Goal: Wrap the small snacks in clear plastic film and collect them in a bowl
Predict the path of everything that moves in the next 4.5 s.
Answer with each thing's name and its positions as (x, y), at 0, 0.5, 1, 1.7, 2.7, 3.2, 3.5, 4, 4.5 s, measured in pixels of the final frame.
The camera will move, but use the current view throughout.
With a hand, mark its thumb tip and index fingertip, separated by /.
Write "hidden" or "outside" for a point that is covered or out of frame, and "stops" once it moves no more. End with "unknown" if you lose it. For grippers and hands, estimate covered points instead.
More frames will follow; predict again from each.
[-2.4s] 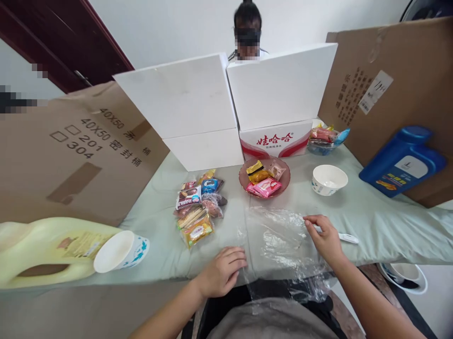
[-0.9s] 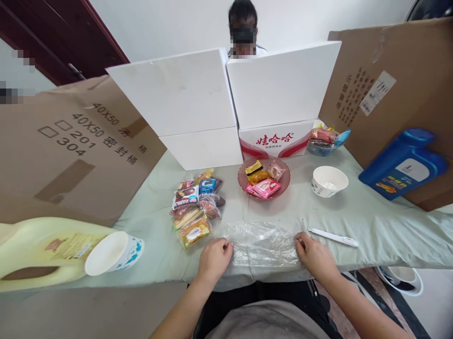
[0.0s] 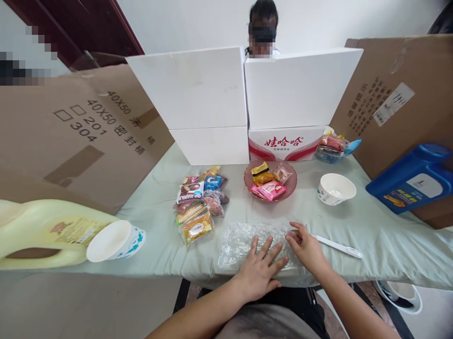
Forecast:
right hand: (289, 236)/(289, 225) (283, 228)/(283, 226) (297, 220)/(293, 217) (286, 243)/(283, 236) (291, 238)/(295, 233) (293, 240)/(285, 233) (293, 241)/(291, 237) (293, 241)/(289, 234) (289, 235)/(291, 231)

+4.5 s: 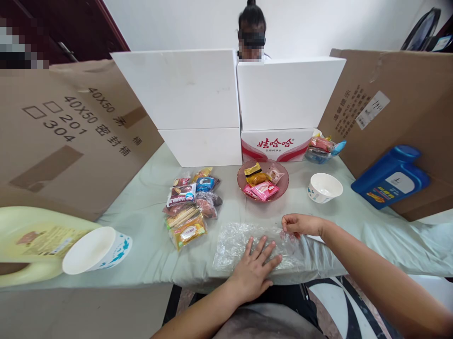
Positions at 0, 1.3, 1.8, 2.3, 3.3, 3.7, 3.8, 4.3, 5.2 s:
clear plastic film: (258, 247) (272, 257) (273, 256) (268, 251) (261, 255) (259, 242) (259, 242) (261, 238) (269, 257)
left hand: (270, 282)/(282, 257) (280, 234)/(284, 234) (281, 228)/(281, 229) (257, 241)/(258, 241) (219, 275)/(228, 274) (223, 243)/(226, 243) (224, 240)/(225, 241) (227, 230)/(227, 230) (258, 256)/(257, 241)
right hand: (283, 233)/(285, 229) (279, 226)/(282, 226) (291, 219)/(288, 217) (283, 247)/(277, 240) (300, 272)/(293, 270) (292, 236)/(289, 236) (290, 233)/(288, 233) (290, 231)/(291, 226) (302, 278)/(291, 266)

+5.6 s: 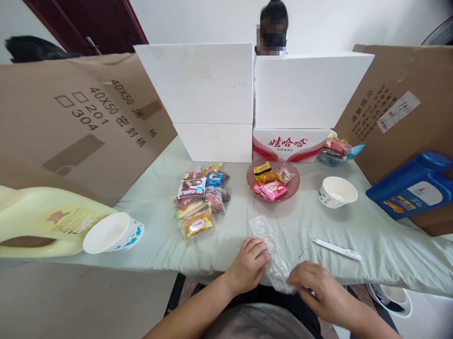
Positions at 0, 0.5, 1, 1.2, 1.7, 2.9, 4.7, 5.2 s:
clear plastic film: (273, 254) (261, 238) (263, 242) (266, 241) (269, 257) (264, 233) hidden hidden
left hand: (265, 264)/(273, 258) (256, 261)/(266, 261) (259, 236)/(262, 234) (260, 240)/(267, 231) (266, 252)/(273, 232) (263, 243)/(266, 242) (250, 233)/(255, 230) (205, 222)/(203, 210)
right hand: (298, 281)/(288, 285) (260, 223)/(257, 219) (265, 232)/(258, 226) (271, 275)/(262, 255) (277, 275)/(268, 272) (264, 227)/(266, 229) (325, 181)/(323, 194) unknown

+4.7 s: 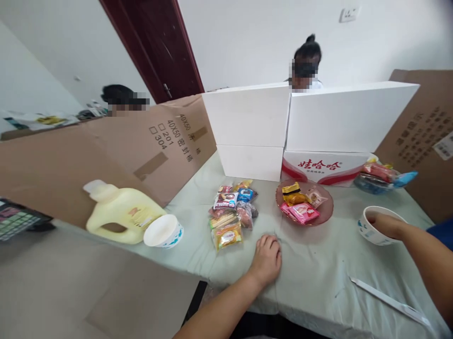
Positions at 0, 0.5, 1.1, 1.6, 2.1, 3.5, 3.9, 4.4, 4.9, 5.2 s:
clear plastic film: (228, 236) (229, 231) (237, 254) (300, 262) (293, 262) (293, 258) (296, 258) (301, 284) (286, 271) (288, 272)
bunch of yellow and pink snack packets: (229, 237) (230, 231) (237, 255) (301, 264) (294, 266) (293, 260) (295, 260) (301, 265) (268, 221) (304, 194)
white utility knife: (389, 301) (389, 301) (367, 288) (372, 290) (306, 267) (385, 294) stops
left hand: (278, 253)/(282, 251) (235, 234)/(234, 222) (233, 265)/(235, 244) (296, 274)/(303, 260) (283, 284)/(292, 273) (276, 246)/(277, 238) (269, 264)/(274, 269) (300, 277)/(306, 251) (270, 218)/(270, 218) (309, 204)/(300, 190)

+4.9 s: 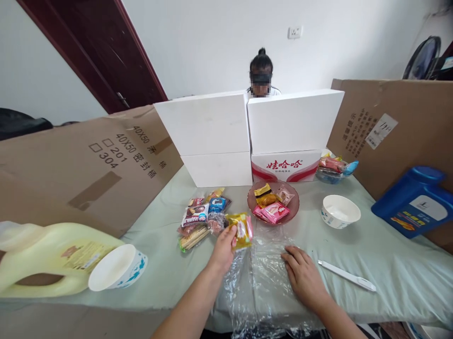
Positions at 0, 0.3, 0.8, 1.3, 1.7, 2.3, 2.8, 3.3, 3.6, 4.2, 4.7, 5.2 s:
clear plastic film: (263, 278) (265, 278) (268, 280) (285, 285) (278, 286) (270, 282) (265, 275) (264, 271) (266, 270) (271, 275) (262, 276) (268, 270)
bunch of yellow and pink snack packets: (240, 230) (272, 195) (282, 206) stops
left hand: (239, 227)/(242, 225) (274, 205)/(267, 193) (256, 252)/(256, 240) (242, 337)/(259, 327) (237, 304)/(246, 302) (232, 279)/(236, 280) (228, 261)/(226, 246) (230, 256)/(229, 251) (236, 254)/(236, 249) (258, 281)/(265, 262) (229, 298)/(235, 269) (227, 284)/(231, 287)
right hand: (289, 264)/(281, 256) (289, 264)/(281, 256) (287, 264)/(284, 249) (327, 272)/(321, 270) (335, 286)/(327, 281) (313, 311)/(306, 310) (303, 276)/(302, 261) (304, 282)/(298, 272) (304, 281)/(298, 271) (289, 278)/(285, 260) (295, 318)/(287, 282) (312, 290)/(306, 290)

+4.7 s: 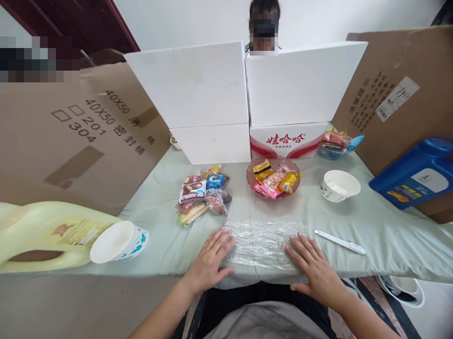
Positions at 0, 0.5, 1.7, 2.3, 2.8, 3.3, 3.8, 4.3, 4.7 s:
clear plastic film: (262, 245) (267, 240) (266, 237) (269, 233) (281, 261) (281, 258) (277, 254) (266, 235) (267, 237)
left hand: (231, 264)/(236, 240) (229, 253)/(233, 255) (258, 255)/(249, 228) (268, 263)/(266, 233) (250, 270)/(256, 260) (262, 237)/(266, 233) (282, 300)/(288, 266) (272, 274)/(261, 231) (277, 275)/(282, 260)
right hand: (291, 277)/(285, 249) (308, 256)/(303, 255) (295, 230)/(297, 230) (279, 255)/(281, 227) (320, 275)/(311, 275) (311, 282)/(309, 284) (297, 310)/(283, 289) (264, 230)/(260, 223) (257, 227)/(253, 221)

